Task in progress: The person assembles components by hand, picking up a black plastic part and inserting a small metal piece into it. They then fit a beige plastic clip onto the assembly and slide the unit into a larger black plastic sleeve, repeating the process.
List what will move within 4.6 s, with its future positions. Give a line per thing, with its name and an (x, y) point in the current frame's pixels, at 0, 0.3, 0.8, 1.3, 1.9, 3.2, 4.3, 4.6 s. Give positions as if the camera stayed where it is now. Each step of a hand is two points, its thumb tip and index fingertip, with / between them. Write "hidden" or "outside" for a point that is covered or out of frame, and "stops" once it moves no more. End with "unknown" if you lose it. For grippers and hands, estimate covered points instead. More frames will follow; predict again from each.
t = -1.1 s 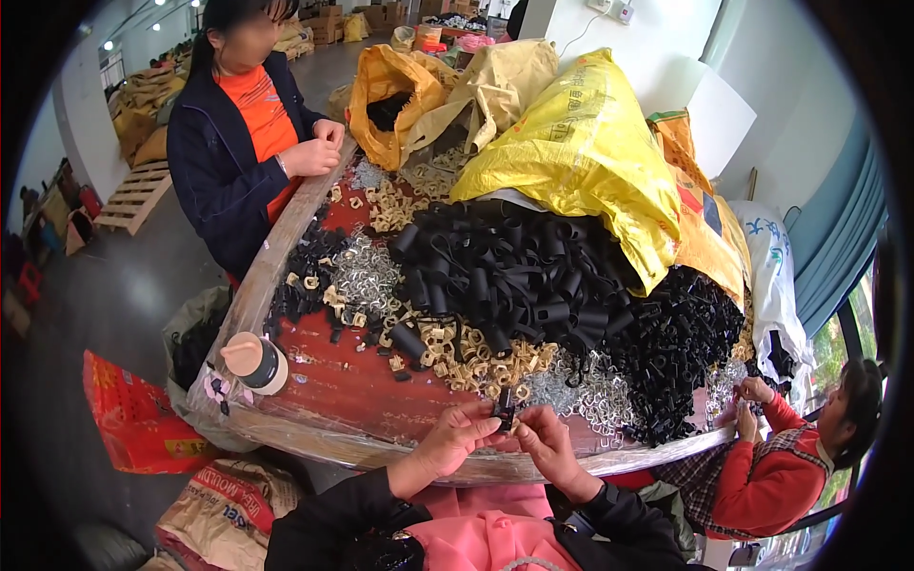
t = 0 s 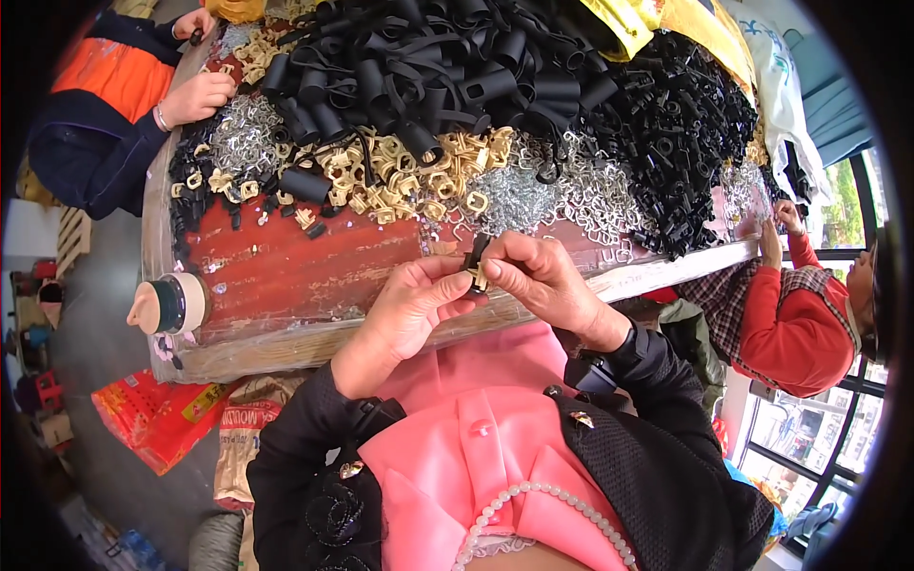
small black plastic part: (477, 266) (478, 268) (475, 268) (457, 257) (447, 262) (466, 254) (480, 266) (479, 269)
beige plastic clip: (477, 277) (478, 278) (474, 273) (456, 266) (445, 270) (461, 263) (477, 268) (477, 269)
left hand: (461, 275)/(475, 262) (461, 274)/(474, 268) (464, 278)/(476, 274) (445, 262)/(461, 253) (436, 269)/(451, 254) (460, 265)/(479, 259) (480, 271)/(489, 253) (476, 267)/(485, 251)
right hand: (487, 269)/(490, 273) (487, 265)/(491, 269) (485, 269)/(492, 274) (633, 195)/(633, 182) (629, 191)/(630, 183) (559, 135)/(562, 119) (535, 276)/(536, 245) (537, 274)/(539, 255)

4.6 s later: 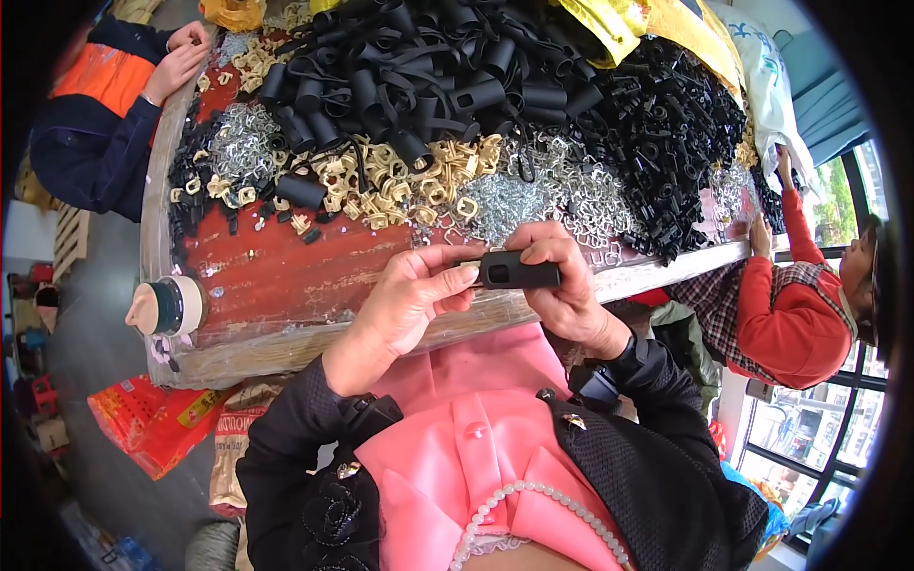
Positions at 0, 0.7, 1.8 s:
small black plastic part: (470, 271) (453, 270) (466, 305)
large black plastic sleeve: (520, 270) (495, 279) (498, 315)
left hand: (467, 269)/(476, 254) (459, 264)/(462, 242) (462, 209)/(493, 197)
right hand: (526, 275)/(527, 256) (509, 323)/(490, 225) (528, 344)/(456, 284)

